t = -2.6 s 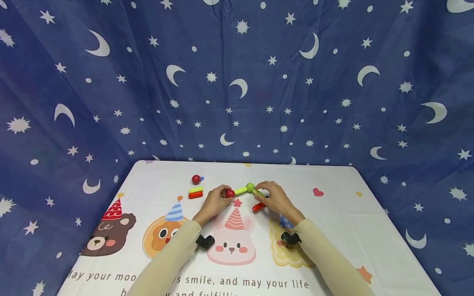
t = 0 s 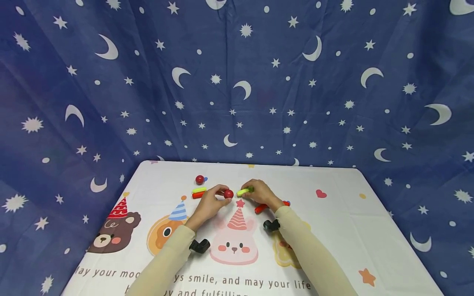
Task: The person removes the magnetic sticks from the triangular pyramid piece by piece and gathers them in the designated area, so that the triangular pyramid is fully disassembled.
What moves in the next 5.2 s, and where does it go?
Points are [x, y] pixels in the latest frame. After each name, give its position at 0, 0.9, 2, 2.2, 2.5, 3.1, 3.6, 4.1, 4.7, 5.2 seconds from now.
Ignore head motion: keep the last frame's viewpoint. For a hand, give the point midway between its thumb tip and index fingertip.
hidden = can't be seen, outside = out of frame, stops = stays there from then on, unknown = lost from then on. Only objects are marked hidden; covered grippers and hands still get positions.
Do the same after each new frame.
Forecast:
red magnetic ball: [228, 194] [200, 183] [188, 179] stops
left hand: [230, 194] [202, 183] [187, 178] [188, 180] [190, 181] [189, 177] [200, 176] [214, 182] [227, 187] [248, 198]
right hand: [241, 193] [242, 192] [241, 192] [242, 192] [242, 192] [241, 192] [241, 192] [242, 192] [248, 189] [260, 192]

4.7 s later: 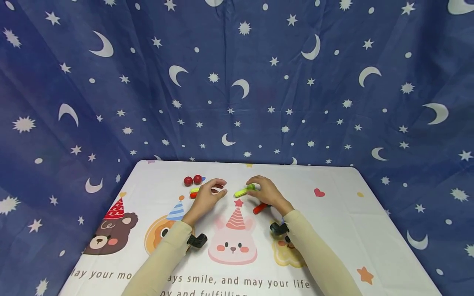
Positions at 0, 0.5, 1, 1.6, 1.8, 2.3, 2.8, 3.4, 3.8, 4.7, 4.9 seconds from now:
red magnetic stick: [259, 208] [259, 208] [259, 208] [260, 207] [260, 207] [260, 207] [255, 209] [241, 208] [229, 203] [208, 201] [204, 199]
left hand: [226, 187] [247, 197] [256, 203] [260, 207] [260, 208] [259, 208] [254, 210] [240, 208] [229, 205] [208, 202] [204, 200]
right hand: [246, 188] [258, 191] [266, 197] stops

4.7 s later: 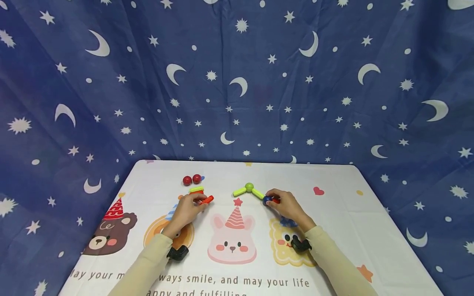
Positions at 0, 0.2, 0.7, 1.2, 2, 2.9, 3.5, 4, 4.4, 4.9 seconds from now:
red magnetic stick: [207, 200] [203, 199] [198, 198] stops
left hand: [207, 201] [203, 200] [197, 198] [195, 199] [193, 197] [221, 190] [235, 191] [239, 192] stops
right hand: [265, 199] [265, 199] [266, 199] [265, 199] [265, 199] [258, 186] [251, 183] [249, 183] stops

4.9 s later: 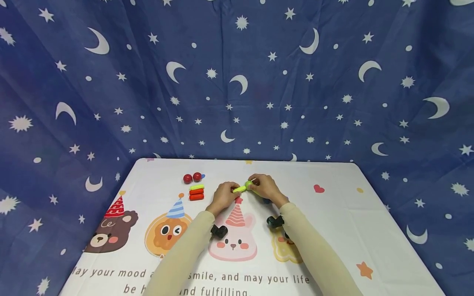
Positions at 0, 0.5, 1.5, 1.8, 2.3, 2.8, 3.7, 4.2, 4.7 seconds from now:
yellow-green magnetic stick: [239, 189] [239, 191] [218, 193] [212, 194] [201, 198] [197, 200] stops
left hand: [240, 191] [239, 192] [219, 193] [212, 194] [201, 199] [197, 202] [195, 200] [196, 196] [207, 191]

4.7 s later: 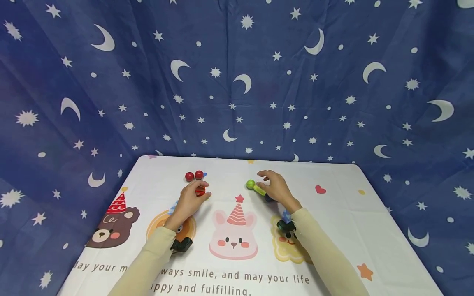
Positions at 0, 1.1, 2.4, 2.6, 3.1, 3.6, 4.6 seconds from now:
green magnetic ball: [250, 184] [250, 184] [248, 185] [248, 187] [247, 188] [245, 190] [233, 192]
left hand: [209, 190] [238, 182] [250, 185] [251, 186] [250, 188] [248, 191] [236, 192]
right hand: [257, 179] [260, 187] [255, 189] stops

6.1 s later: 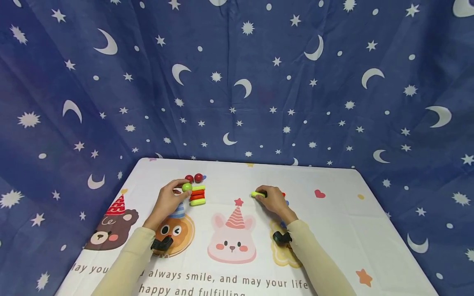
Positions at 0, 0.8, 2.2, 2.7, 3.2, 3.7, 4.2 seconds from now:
green magnetic ball: [187, 187] [179, 182] stops
left hand: [189, 186] [179, 181] [182, 173] [194, 172] [218, 178] [240, 185] [253, 190]
right hand: [255, 194] [254, 194] [255, 193] [260, 190] [267, 193] [268, 195] [268, 197]

